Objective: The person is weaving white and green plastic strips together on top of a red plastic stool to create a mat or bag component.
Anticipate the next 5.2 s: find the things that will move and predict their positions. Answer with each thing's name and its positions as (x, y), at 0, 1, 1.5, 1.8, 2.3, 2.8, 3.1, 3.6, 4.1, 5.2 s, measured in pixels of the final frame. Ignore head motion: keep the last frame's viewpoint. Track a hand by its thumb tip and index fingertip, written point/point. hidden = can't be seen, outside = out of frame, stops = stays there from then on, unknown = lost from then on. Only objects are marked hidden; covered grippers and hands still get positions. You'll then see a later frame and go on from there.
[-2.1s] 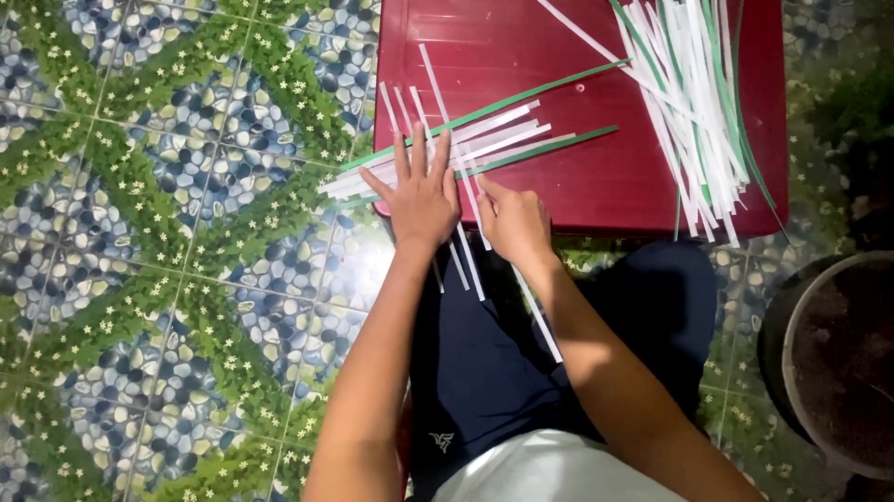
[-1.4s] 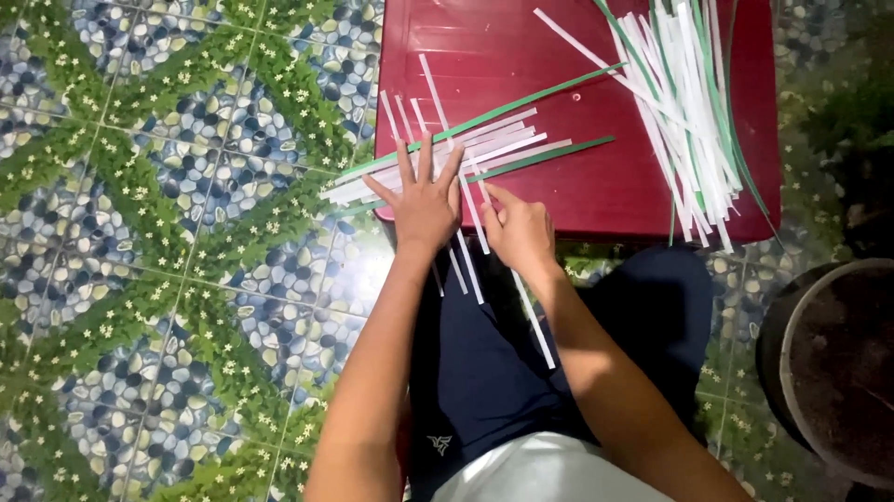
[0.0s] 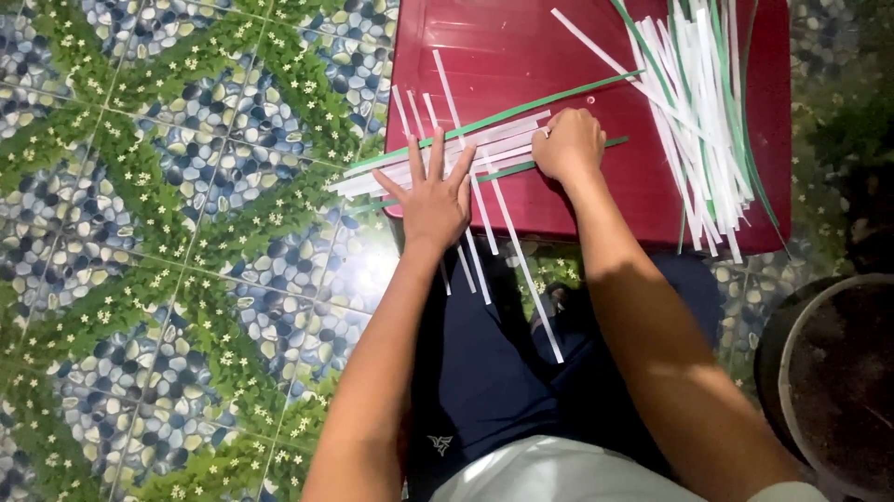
single white plastic strip: (521, 261) (521, 261) (521, 261) (545, 239) (586, 210) (584, 210) (585, 193) (587, 187) (583, 188) (535, 237)
right hand: (545, 137)/(550, 132) (494, 155)/(497, 136) (493, 159)/(496, 140) (495, 160)/(496, 141) (493, 156)/(499, 138) (494, 157)/(501, 141) (496, 154)/(508, 141) (507, 163)/(533, 136) (553, 198)/(566, 178) (528, 215)/(527, 212)

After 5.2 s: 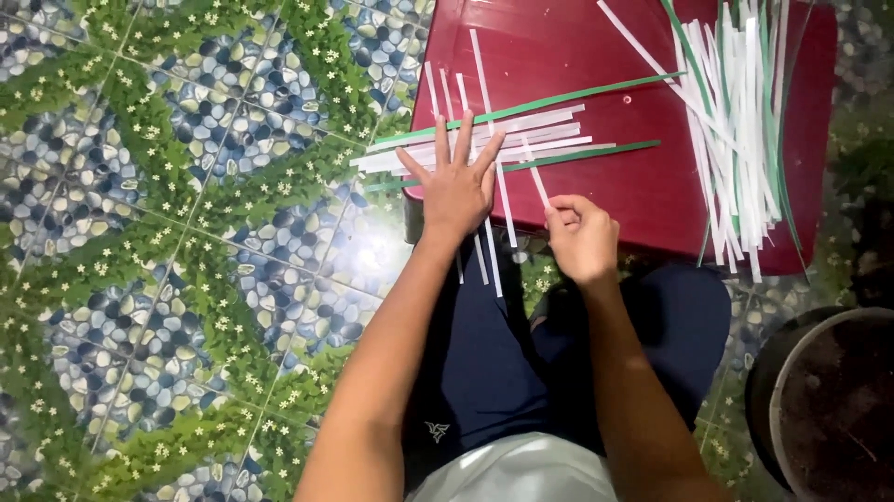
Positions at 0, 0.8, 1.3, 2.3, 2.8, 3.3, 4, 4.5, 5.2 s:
single white plastic strip: (557, 233) (557, 260) (553, 256) stops
left hand: (492, 165)/(504, 136) (560, 185)/(571, 148) (546, 189)/(558, 151) (544, 190)/(553, 158) (546, 191)/(557, 165) (544, 190)/(557, 168) (544, 193)/(554, 169) (547, 189)/(556, 169) (548, 195)/(563, 162)
right hand: (553, 210)/(552, 206) (548, 212)/(547, 209) (586, 155)/(594, 151) (551, 136)/(559, 112) (555, 128)/(569, 100) (555, 121)/(563, 100) (554, 111)/(560, 96) (557, 126)/(562, 107) (548, 121)/(561, 118)

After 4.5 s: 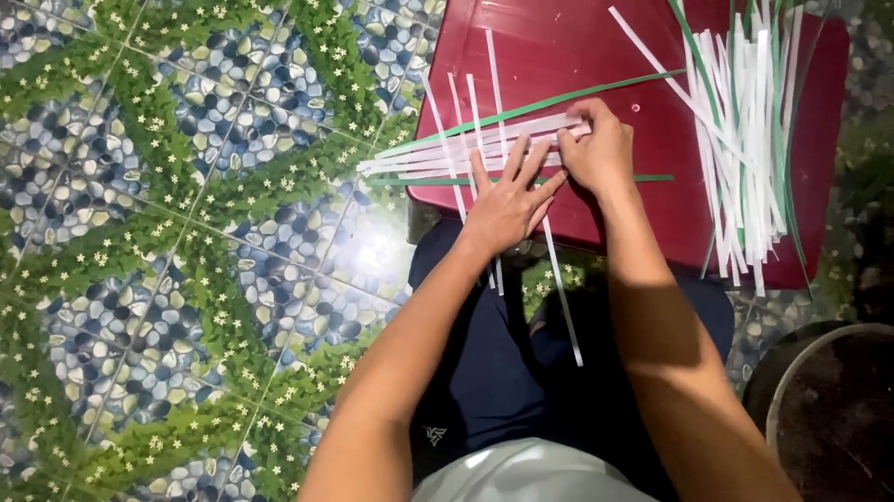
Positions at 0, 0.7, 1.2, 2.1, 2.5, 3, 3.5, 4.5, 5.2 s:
single white plastic strip: (555, 261) (555, 261) (555, 261) (557, 255) (554, 253) (558, 248) (551, 239) (558, 247) (575, 241)
left hand: (553, 196)/(562, 176) (553, 202)/(570, 169) (551, 193)/(553, 146) (553, 194)/(532, 138) stops
right hand: (565, 133)/(570, 114) (556, 128)/(569, 125) (551, 126)/(575, 126) (546, 272)/(566, 276) (552, 262)/(543, 265) (553, 261)/(544, 259) (548, 248)/(536, 250) (556, 259)/(549, 258) (583, 251)/(573, 265)

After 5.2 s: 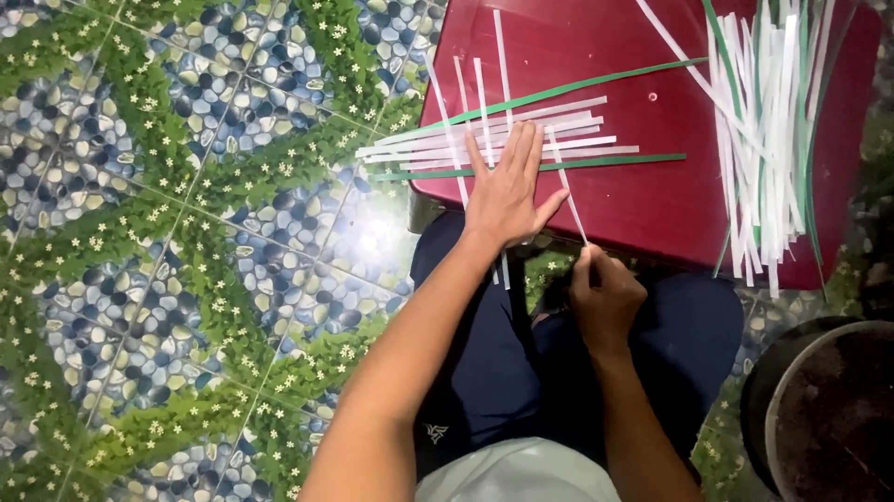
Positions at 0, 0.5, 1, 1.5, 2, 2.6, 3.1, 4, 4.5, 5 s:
single white plastic strip: (584, 238) (573, 234) (563, 234) (558, 226) (558, 229) (556, 226) (556, 224) (553, 217) (551, 215) (555, 196)
left hand: (570, 193)/(541, 127) (569, 192)/(541, 128) (569, 192)/(541, 129) (569, 190)/(543, 127) (577, 158)/(535, 96) (512, 122)/(504, 83) (527, 132)/(513, 82) (515, 121)/(515, 89) (514, 123)/(516, 98) (511, 122)/(516, 98)
right hand: (591, 249)/(580, 263) (574, 248)/(568, 252) (559, 236)/(549, 243) (561, 241)/(552, 239) (557, 240)/(546, 245) (560, 246)/(555, 246) (559, 244)/(559, 238) (561, 236)/(565, 255) (551, 235)/(559, 245) (558, 207)/(562, 193)

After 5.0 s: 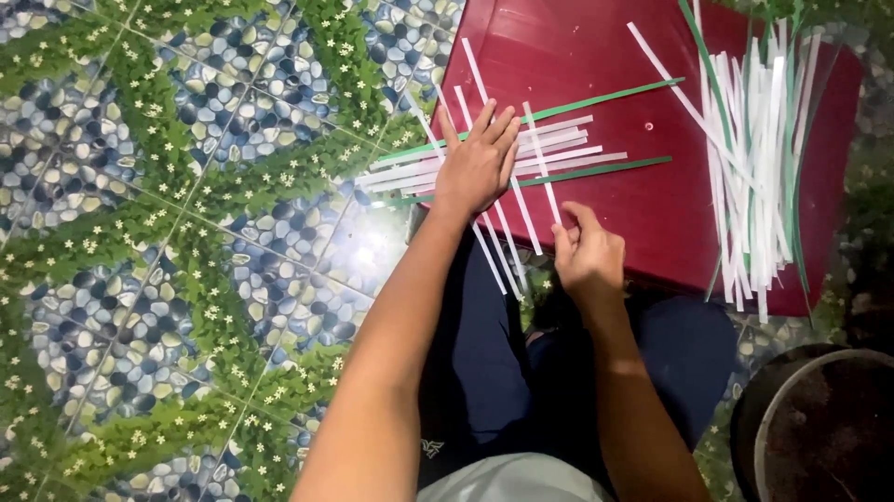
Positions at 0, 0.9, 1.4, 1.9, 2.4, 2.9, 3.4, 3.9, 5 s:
woven white and green strips: (489, 162) (491, 160) (489, 159) (492, 160) (518, 175) stops
single white plastic strip: (556, 216) (532, 182) (533, 186) (533, 188) (548, 211) (550, 212) (545, 213) (546, 208) (558, 213)
left hand: (516, 144)/(520, 121) (496, 143)/(499, 90) (492, 149)/(494, 111) (493, 149)/(501, 111) (527, 166)/(543, 135) (527, 165)/(543, 136) (519, 164)/(540, 126) (438, 124)/(425, 84) (463, 140)/(452, 98)
right hand: (559, 227)/(562, 214) (536, 200)/(536, 186) (541, 207)/(546, 186) (548, 203)/(539, 125) (556, 215)/(560, 149) (551, 215)/(554, 149) (548, 212)/(548, 144) (539, 211)/(541, 140) (481, 226)/(474, 145)

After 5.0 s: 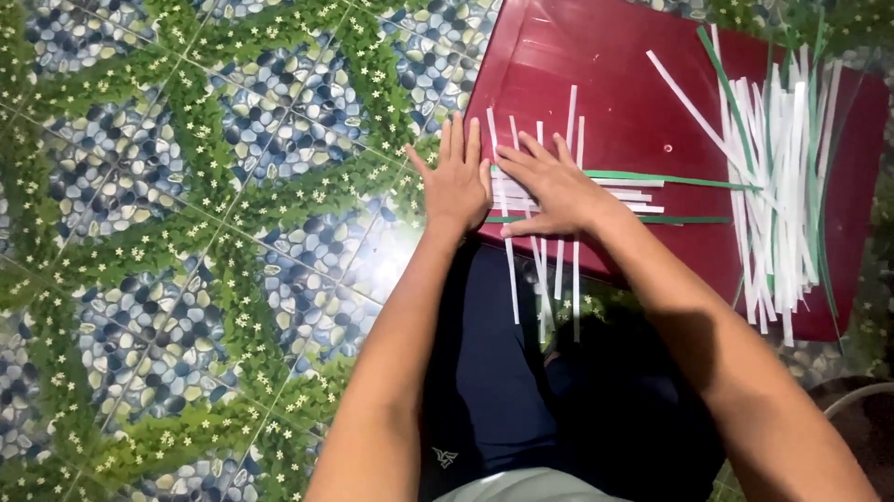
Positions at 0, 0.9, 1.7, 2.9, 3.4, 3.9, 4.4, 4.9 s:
left hand: (486, 160)/(477, 121) (498, 156)/(505, 117) (497, 154)/(504, 117) (498, 156)/(505, 118) (498, 157)/(505, 118) (499, 155)/(503, 120) (499, 156)/(502, 120) (532, 179)/(530, 134)
right hand: (502, 241)/(497, 164) (537, 244)/(531, 161) (517, 233)/(524, 148) (539, 236)/(541, 158) (543, 228)/(545, 165) (547, 222)/(547, 166) stops

